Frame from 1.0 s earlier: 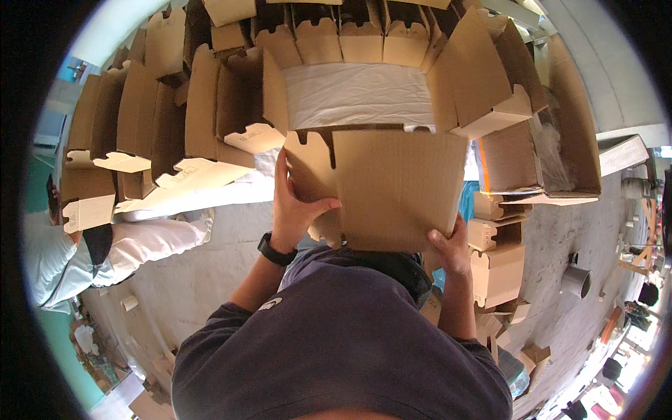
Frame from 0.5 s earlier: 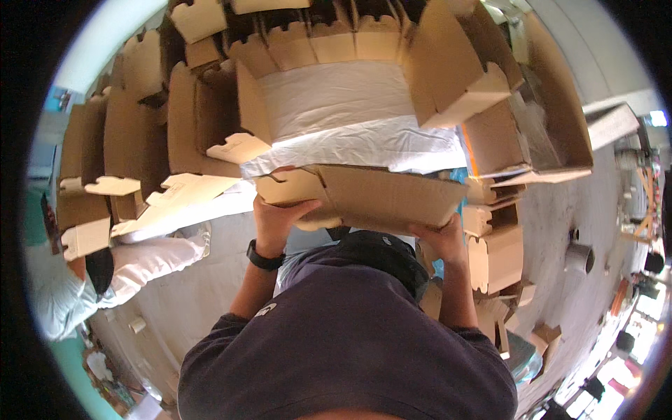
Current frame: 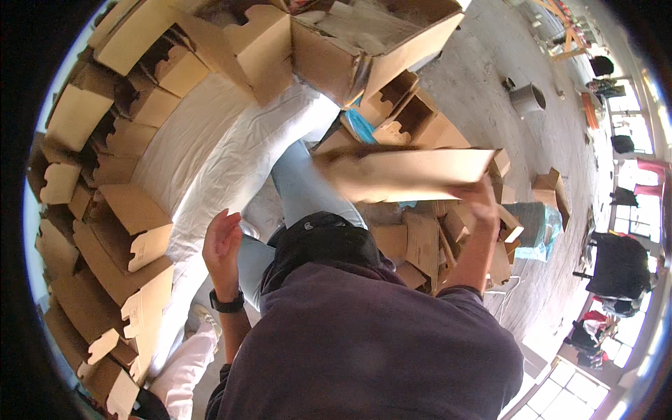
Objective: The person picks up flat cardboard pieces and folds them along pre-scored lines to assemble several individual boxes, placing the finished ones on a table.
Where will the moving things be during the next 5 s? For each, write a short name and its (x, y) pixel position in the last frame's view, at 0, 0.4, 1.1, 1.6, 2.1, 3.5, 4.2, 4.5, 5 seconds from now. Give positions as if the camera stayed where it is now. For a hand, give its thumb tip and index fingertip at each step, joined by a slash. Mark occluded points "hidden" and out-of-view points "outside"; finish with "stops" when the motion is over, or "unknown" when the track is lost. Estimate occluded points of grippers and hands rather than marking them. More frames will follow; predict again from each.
flat brown cardboard box blank: (404, 174) (481, 156) (442, 148) (440, 148) stops
left hand: (239, 229)/(226, 209) (259, 215)/(255, 200) (284, 224)/(281, 211) (307, 215)/(305, 202) (291, 222)/(288, 209) (262, 241)/(259, 230) (278, 234)/(275, 222) (267, 242)/(263, 231) (258, 250)/(253, 238)
right hand: (450, 190)/(451, 174) (470, 199)/(478, 186) (416, 183)/(425, 166) (414, 174)/(425, 145) (415, 164)/(428, 138) (417, 151)/(430, 137) (417, 152)/(428, 135) (420, 146)/(433, 128) (423, 147)/(438, 128)

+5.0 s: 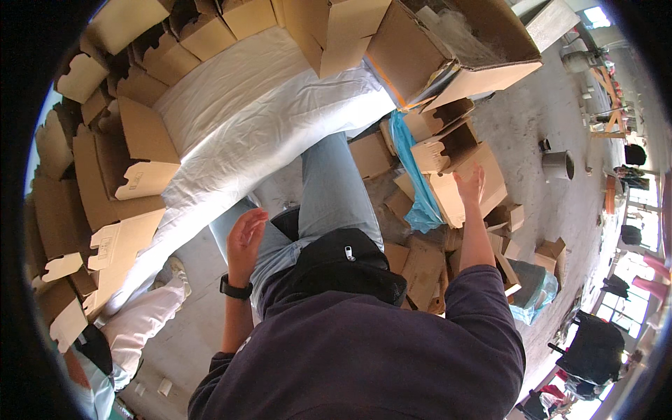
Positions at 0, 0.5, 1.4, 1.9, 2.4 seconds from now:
left hand: (261, 225)/(260, 211) (264, 224)/(263, 210) (277, 223)/(276, 209) (267, 226)/(266, 211) (260, 226)/(259, 215)
right hand: (455, 175)/(475, 162) (451, 187)/(465, 176) (446, 180)/(459, 166) (453, 179)/(473, 167) (469, 180)/(485, 169)

